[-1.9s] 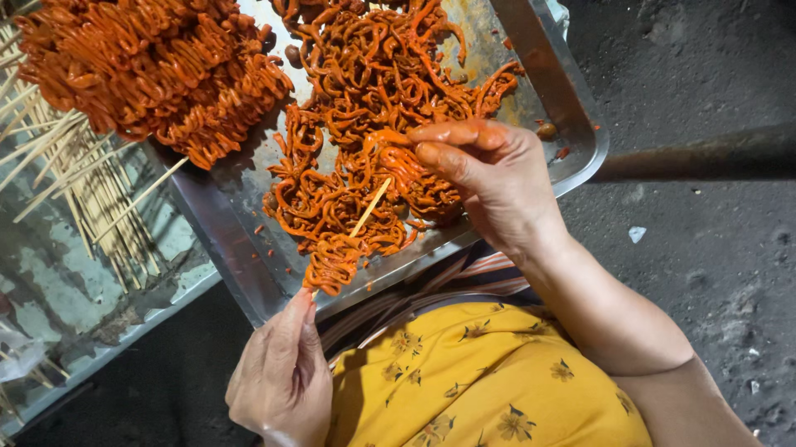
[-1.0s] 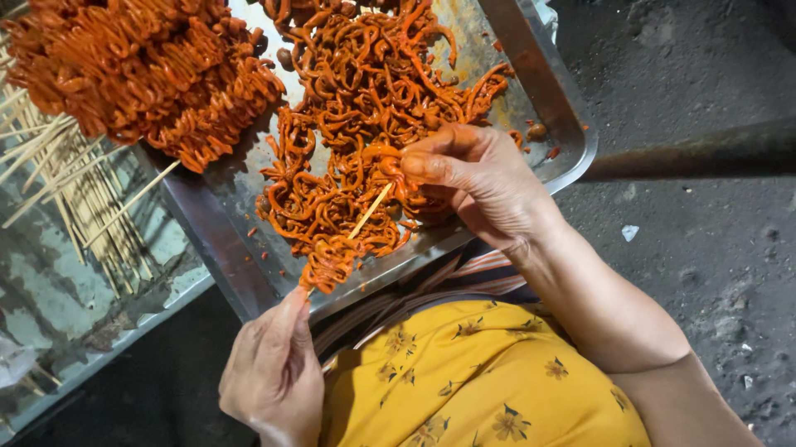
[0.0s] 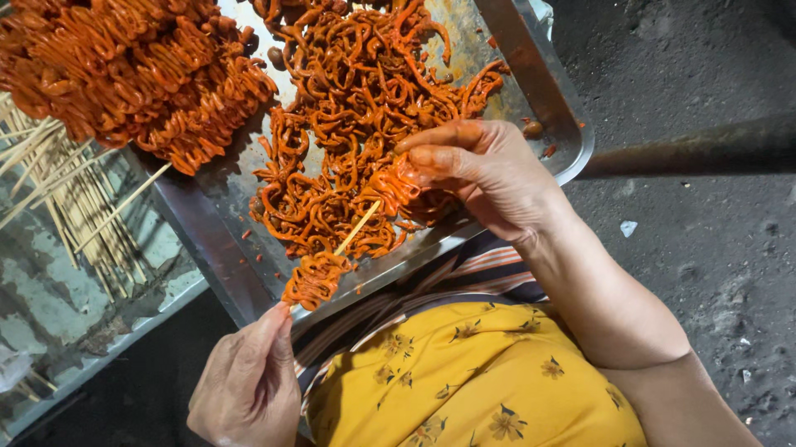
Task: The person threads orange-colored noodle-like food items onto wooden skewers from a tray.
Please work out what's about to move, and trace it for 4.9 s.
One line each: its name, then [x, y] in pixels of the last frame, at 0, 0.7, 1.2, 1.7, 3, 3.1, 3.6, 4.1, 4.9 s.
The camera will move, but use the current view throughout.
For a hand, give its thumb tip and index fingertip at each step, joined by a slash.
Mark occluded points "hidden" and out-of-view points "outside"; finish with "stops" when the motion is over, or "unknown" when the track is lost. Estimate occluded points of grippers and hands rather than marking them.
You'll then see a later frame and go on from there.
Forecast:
wooden skewer with orange food: [336, 252] [332, 251] [344, 242] [347, 231] [355, 202] [358, 200] [351, 200] [343, 191] [268, 182]
orange noodle-like strand: [397, 184] [390, 179] [392, 170] [386, 156] [359, 188] [364, 186] [356, 186] [354, 181] [271, 169]
left hand: [285, 317]/[277, 306] [283, 331]/[276, 309] [297, 309]/[287, 298] [308, 300]/[297, 290] [313, 277]/[300, 264] [313, 280]/[304, 263] [316, 274]/[305, 263] [311, 272]/[299, 260] [249, 275]/[245, 260]
right hand: [420, 151]/[405, 136] [425, 163]/[417, 144] [426, 153]/[417, 141] [417, 144]/[403, 126] [368, 206]/[353, 181] [363, 199]/[350, 168] [355, 199]/[341, 168] [337, 225]/[327, 195] [401, 231]/[391, 205]

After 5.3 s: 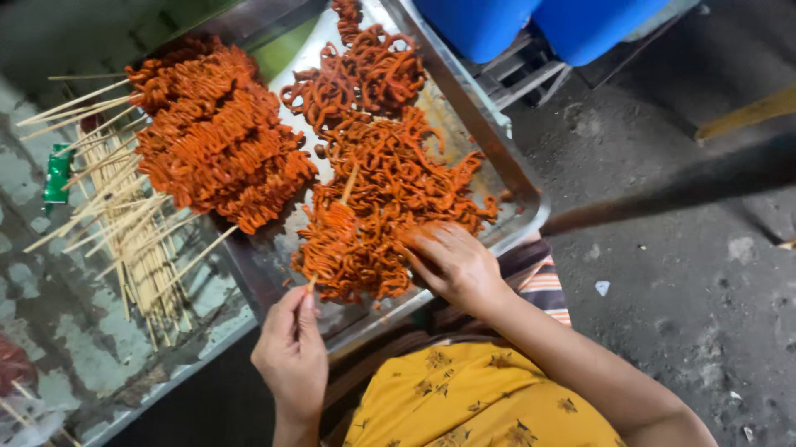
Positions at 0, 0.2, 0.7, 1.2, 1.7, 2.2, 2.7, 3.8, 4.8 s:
wooden skewer with orange food: [336, 223] [326, 222] [328, 234] [330, 242] [312, 236] [344, 238] [322, 237] [333, 242] [325, 255]
orange noodle-like strand: [338, 220] [328, 215] [332, 224] [333, 233] [314, 229] [348, 229] [325, 232] [336, 237] [328, 249]
left hand: [308, 299]/[305, 290] [302, 295]/[299, 285] [301, 296]/[297, 288] [305, 306]/[301, 298] [296, 308]/[298, 300] [313, 308]/[312, 301] [302, 314]/[299, 305] [308, 318]/[304, 308] [308, 330]/[304, 320]
right hand: [408, 258]/[409, 237] [401, 258]/[406, 236] [407, 275]/[411, 258] [409, 294]/[411, 280] [455, 243]/[448, 230] [443, 216]/[442, 202] [486, 221]/[477, 212] [456, 222]/[450, 207] [451, 251]/[444, 231]

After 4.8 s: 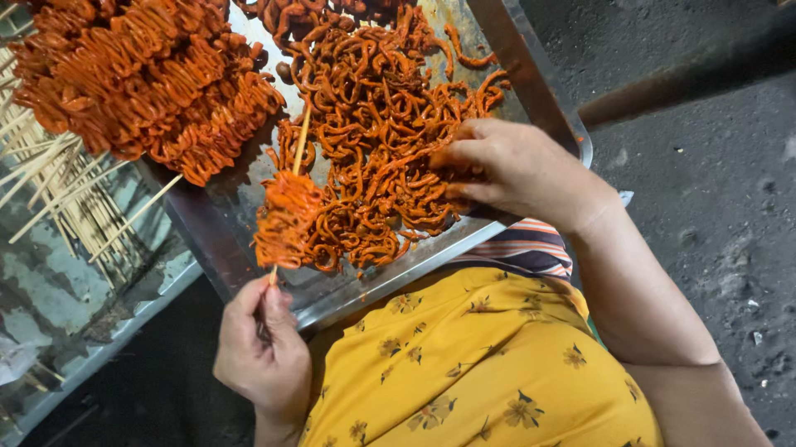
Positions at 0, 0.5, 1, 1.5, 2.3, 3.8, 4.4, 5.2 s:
wooden skewer with orange food: [291, 199] [312, 192] [297, 186] [292, 186] [290, 183] [357, 200] [353, 202] [360, 209]
orange noodle-like strand: [294, 191] [313, 189] [300, 179] [295, 177] [292, 177] [363, 194] [358, 199] [368, 202]
orange noodle-like strand: hidden [453, 128] [453, 134] [458, 163] [457, 129] [423, 142] [420, 147] [413, 161]
left hand: [275, 292]/[270, 280] [281, 280]/[278, 270] [275, 268]/[271, 260] [274, 267]/[269, 260] [275, 269]/[269, 261] [295, 277]/[288, 270] [285, 278]/[279, 271] [290, 286]/[284, 273]
right hand: [453, 191]/[443, 164] [446, 152]/[447, 131] [469, 133]/[465, 125] [491, 144]/[482, 121] [465, 129]/[459, 103] [441, 122]/[424, 131] [440, 128]/[420, 123] [427, 150]/[416, 145]

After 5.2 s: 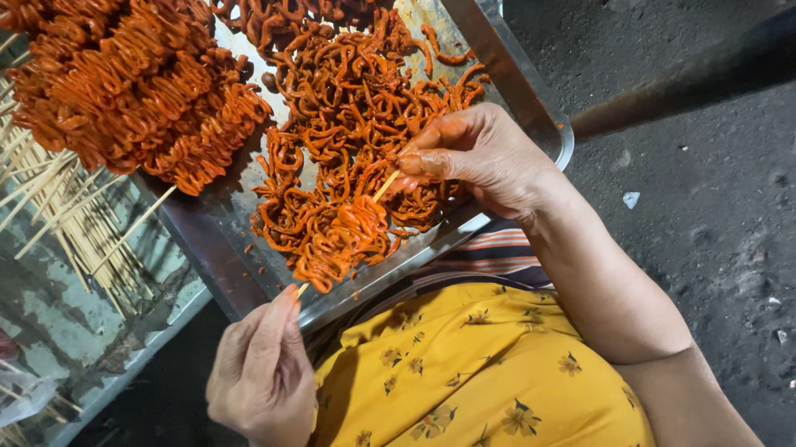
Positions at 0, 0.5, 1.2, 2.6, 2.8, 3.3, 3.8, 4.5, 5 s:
wooden skewer with orange food: [354, 223] [333, 221] [352, 215] [353, 223] [352, 227] [349, 226] [350, 217] [366, 213] [360, 215]
orange noodle-like strand: [362, 216] [338, 216] [359, 208] [359, 217] [360, 222] [356, 219] [354, 213] [368, 211] [365, 210]
orange noodle-like strand: [403, 174] [412, 160] [409, 142] [408, 155] [410, 165] [396, 174] [387, 176] [408, 157] [402, 158]
left hand: [289, 303]/[282, 290] [280, 300]/[270, 291] [291, 295]/[281, 287] [289, 299]/[278, 289] [284, 300]/[272, 287] [284, 292]/[273, 279] [288, 293]/[279, 283] [300, 289]/[288, 282] [294, 292]/[285, 284]
right hand: [417, 163]/[405, 158] [446, 169]/[445, 153] [431, 138]/[418, 130] [437, 148]/[422, 142] [431, 155]/[421, 146] [415, 169]/[408, 160] [417, 209]/[400, 167] [448, 135]/[443, 123] [433, 142]/[430, 125]

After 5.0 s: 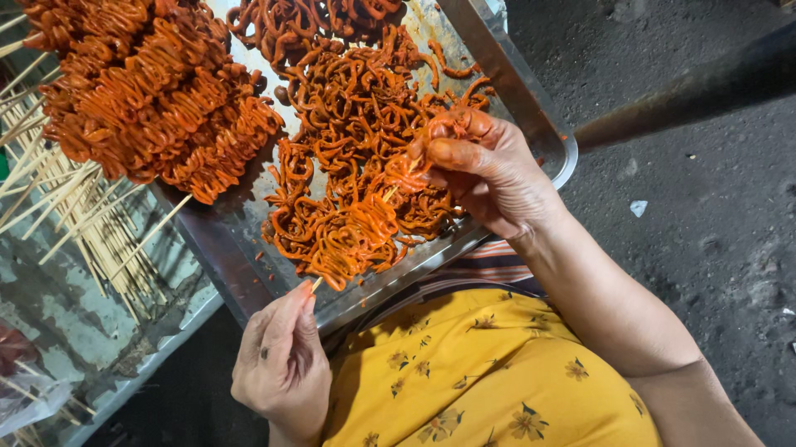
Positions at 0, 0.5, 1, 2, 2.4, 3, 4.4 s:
right hand: [441, 148]/[438, 132] [445, 148]/[439, 129] [445, 144]/[435, 128] [447, 144]/[436, 134] [442, 154]/[436, 140] [432, 156]/[424, 133] [454, 133]/[450, 115]

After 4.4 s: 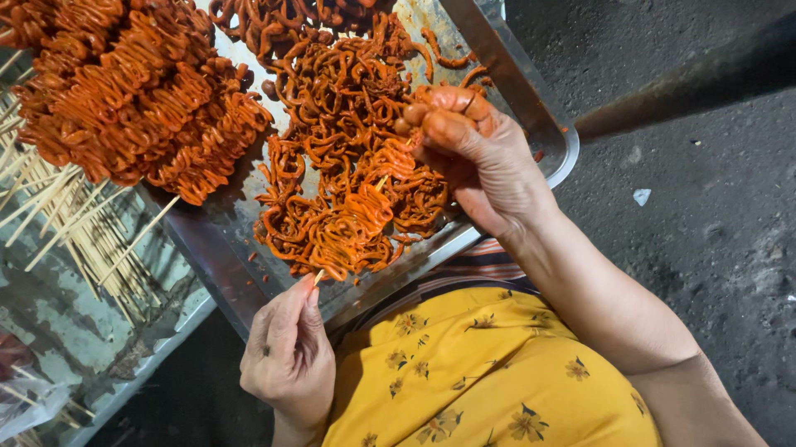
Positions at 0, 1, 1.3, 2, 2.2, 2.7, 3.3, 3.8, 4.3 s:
wooden skewer with orange food: [367, 206] [345, 205] [354, 208] [363, 203] [361, 199] [347, 200] [297, 205] [285, 203] [297, 206]
orange noodle-like strand: [369, 204] [348, 204] [355, 208] hidden hidden hidden hidden hidden hidden
orange noodle-like strand: [397, 156] [375, 151] [379, 159] [374, 168] [369, 183] [360, 176] [308, 182] [292, 181] [302, 181]
left hand: [311, 288]/[302, 283] [297, 289]/[286, 282] [302, 292]/[292, 285] [312, 289]/[303, 278] [312, 288]/[307, 275] [303, 281]/[296, 275] [269, 290]/[257, 286] [266, 294]/[252, 287] [270, 296]/[259, 295]
right hand: [447, 123]/[442, 103] [458, 118]/[448, 88] [435, 127]/[403, 99] [407, 146]/[386, 137] [388, 161]/[373, 160] [479, 118]/[461, 101] [465, 153]/[450, 124] [461, 174]/[453, 152] [496, 157]/[491, 133]

